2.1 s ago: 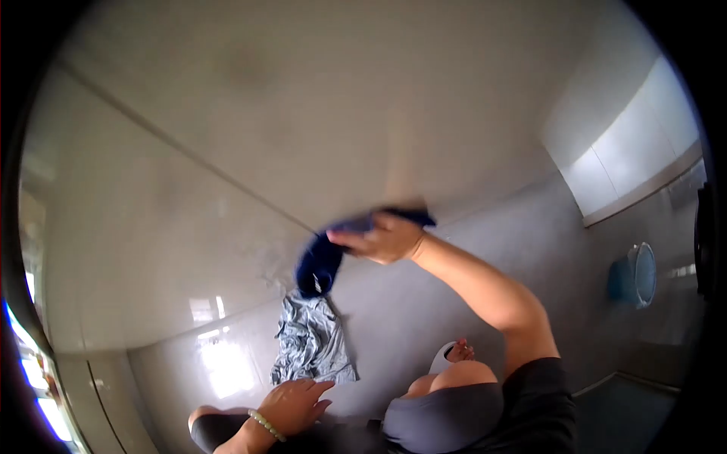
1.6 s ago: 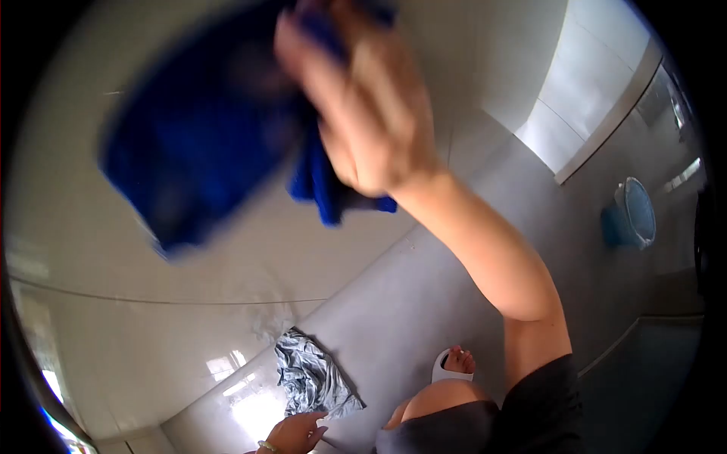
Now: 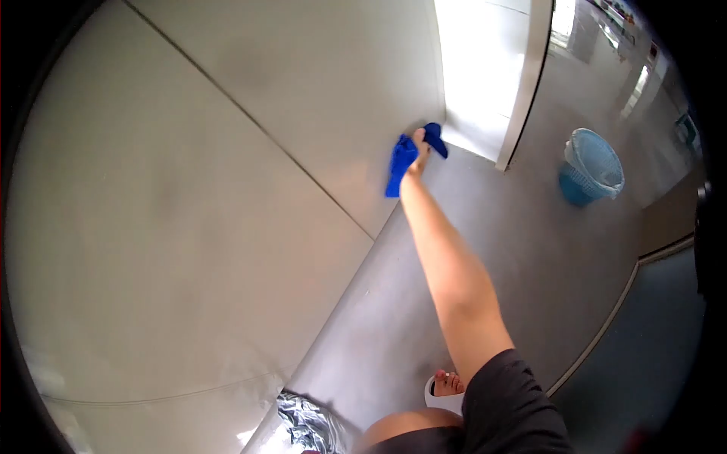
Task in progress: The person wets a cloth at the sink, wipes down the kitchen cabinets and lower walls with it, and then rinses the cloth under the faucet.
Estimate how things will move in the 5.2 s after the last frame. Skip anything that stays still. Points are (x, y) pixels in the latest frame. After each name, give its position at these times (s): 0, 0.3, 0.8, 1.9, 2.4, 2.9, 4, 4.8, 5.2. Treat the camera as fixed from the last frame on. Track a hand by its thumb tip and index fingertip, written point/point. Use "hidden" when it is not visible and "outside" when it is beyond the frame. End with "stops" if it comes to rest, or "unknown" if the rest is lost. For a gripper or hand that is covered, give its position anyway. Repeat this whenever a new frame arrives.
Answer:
blue cloth: (409, 152) (381, 216) (314, 358) hidden hidden hidden (508, 186) (453, 145) (455, 145)
right hand: (422, 130)/(414, 138) (390, 193)/(383, 192) (284, 348)/(304, 345) unknown

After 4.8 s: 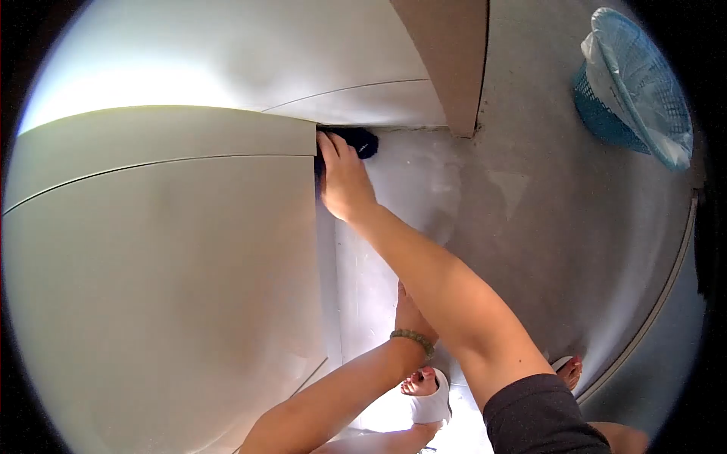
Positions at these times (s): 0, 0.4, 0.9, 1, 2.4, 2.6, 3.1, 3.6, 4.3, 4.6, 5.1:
blue cloth: (352, 142) (352, 148) (356, 180) (355, 185) (342, 158) (363, 163) (372, 158) (357, 154) (367, 143) (338, 146) (325, 156)
left hand: (436, 291)/(443, 271) (435, 288)/(442, 271) (442, 289)/(442, 264) (448, 289)/(445, 261) (439, 290)/(433, 263) (438, 286)/(430, 257) (435, 287)/(436, 256) (443, 286)/(434, 257) (432, 286)/(435, 259) (435, 287)/(433, 259) (445, 285)/(408, 259)
right hand: (327, 171)/(324, 137) (327, 172)/(316, 143) (336, 207)/(332, 175) (337, 218)/(332, 188) (346, 170)/(341, 151) (360, 176)/(360, 147) (374, 179)/(377, 146) (350, 170)/(338, 146) (338, 159)/(332, 154) (344, 156)/(339, 143) (323, 145)/(329, 134)

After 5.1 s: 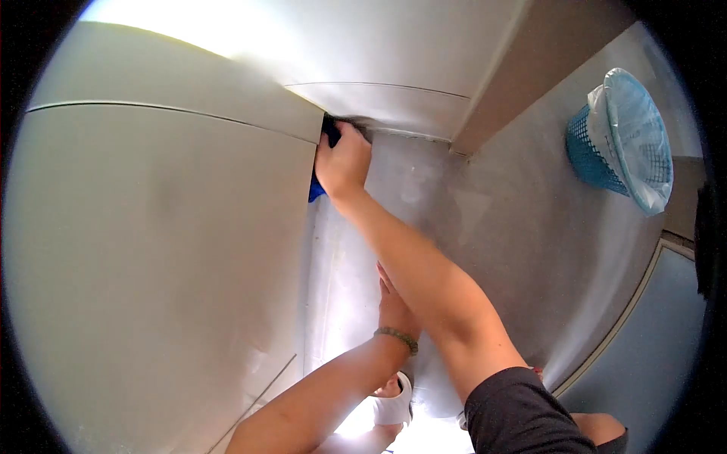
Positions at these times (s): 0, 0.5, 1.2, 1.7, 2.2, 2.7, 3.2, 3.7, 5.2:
blue cloth: (326, 148) (338, 148) (322, 161) (329, 159) (334, 199) (346, 148) (344, 187) (334, 207) (332, 224)
left hand: (424, 290)/(389, 262) (426, 292)/(385, 266) (431, 291)/(413, 270) (431, 291)/(420, 270) (430, 285)/(419, 265) (427, 288)/(416, 263) (426, 297)/(421, 265) (428, 293)/(426, 258) (419, 289)/(412, 264)
right hand: (327, 136)/(334, 126) (333, 167)/(345, 135) (334, 131)/(340, 136) (335, 142)/(334, 132) (335, 213)/(329, 201) (329, 175)/(332, 157) (352, 183)/(352, 170) (327, 236)/(325, 224) (322, 223)/(319, 214)

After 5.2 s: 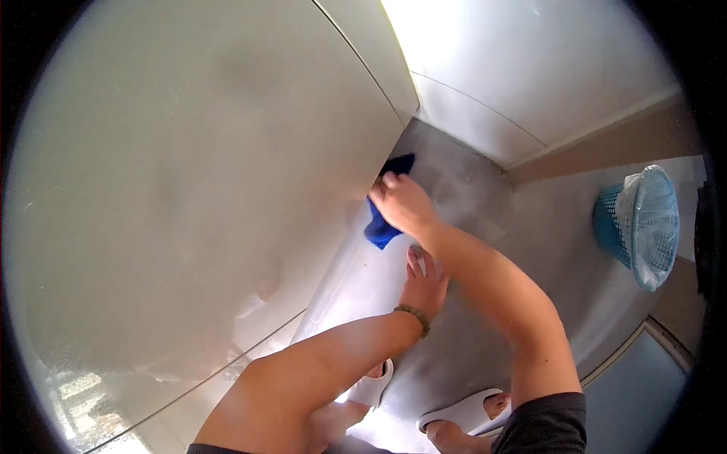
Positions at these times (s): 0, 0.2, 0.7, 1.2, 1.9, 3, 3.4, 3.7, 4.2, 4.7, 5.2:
blue cloth: (386, 202) (390, 182) (399, 168) (388, 184) (384, 205) (401, 153) (343, 252) (412, 123) (401, 147) (409, 165) (401, 158)
left hand: (439, 283)/(439, 260) (443, 283)/(442, 257) (441, 281)/(447, 259) (443, 278)/(442, 251) (444, 278)/(442, 253) (446, 294)/(455, 261) (442, 289)/(456, 258) (441, 301)/(444, 281) (447, 300)/(449, 286) (448, 293)/(459, 265) (448, 286)/(463, 259)
right hand: (378, 198)/(377, 190) (371, 207)/(371, 199) (379, 192)/(379, 185) (372, 215)/(370, 205) (366, 233)/(362, 218) (392, 176)/(405, 145) (358, 217)/(355, 205) (413, 135)/(421, 121) (400, 154)/(418, 128) (417, 168)/(430, 147) (407, 165)/(419, 153)

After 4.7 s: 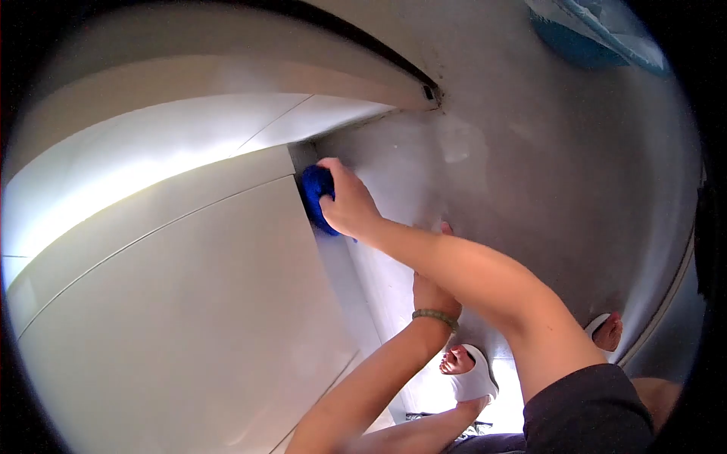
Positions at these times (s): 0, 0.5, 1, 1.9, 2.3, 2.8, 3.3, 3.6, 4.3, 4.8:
blue cloth: (316, 196) (318, 191) (319, 170) (320, 167) (311, 164) (320, 202) (377, 354) (350, 278) (374, 322) (360, 279)
left hand: (461, 263)/(449, 231) (456, 257)/(444, 224) (459, 268)/(451, 244) (456, 268)/(446, 243) (460, 265)/(451, 237) (461, 267)/(440, 230) (479, 402)/(476, 389) (479, 401)/(475, 391) (468, 420)/(474, 417) outside
right hand: (325, 191)/(320, 165) (327, 190)/(329, 171) (323, 188)/(320, 180) (326, 180)/(317, 166) (320, 189)/(304, 175) (328, 212)/(319, 189) (382, 355)/(375, 340) (355, 289)/(350, 270) (362, 310)/(350, 297) (358, 291)/(353, 263)

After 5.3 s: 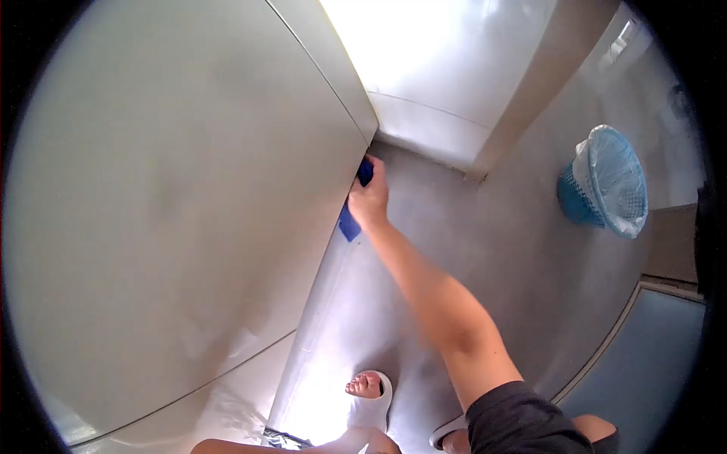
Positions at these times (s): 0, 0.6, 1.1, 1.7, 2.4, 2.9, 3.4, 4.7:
blue cloth: (354, 199) (407, 160) (410, 163) (486, 237) (417, 135) (400, 147) (417, 154) (469, 148)
left hand: (381, 424)/(382, 423) (392, 419)/(388, 418) (407, 420)/(398, 416) (507, 257)/(483, 240) (425, 130)/(395, 129) (417, 145)/(392, 143) (420, 150)/(396, 150) (476, 157)/(479, 137)
right hand: (351, 176)/(361, 160) (412, 164)/(404, 146) (411, 167)/(405, 153) (496, 244)/(494, 219) (494, 319)/(491, 302) (521, 330)/(518, 323) stops

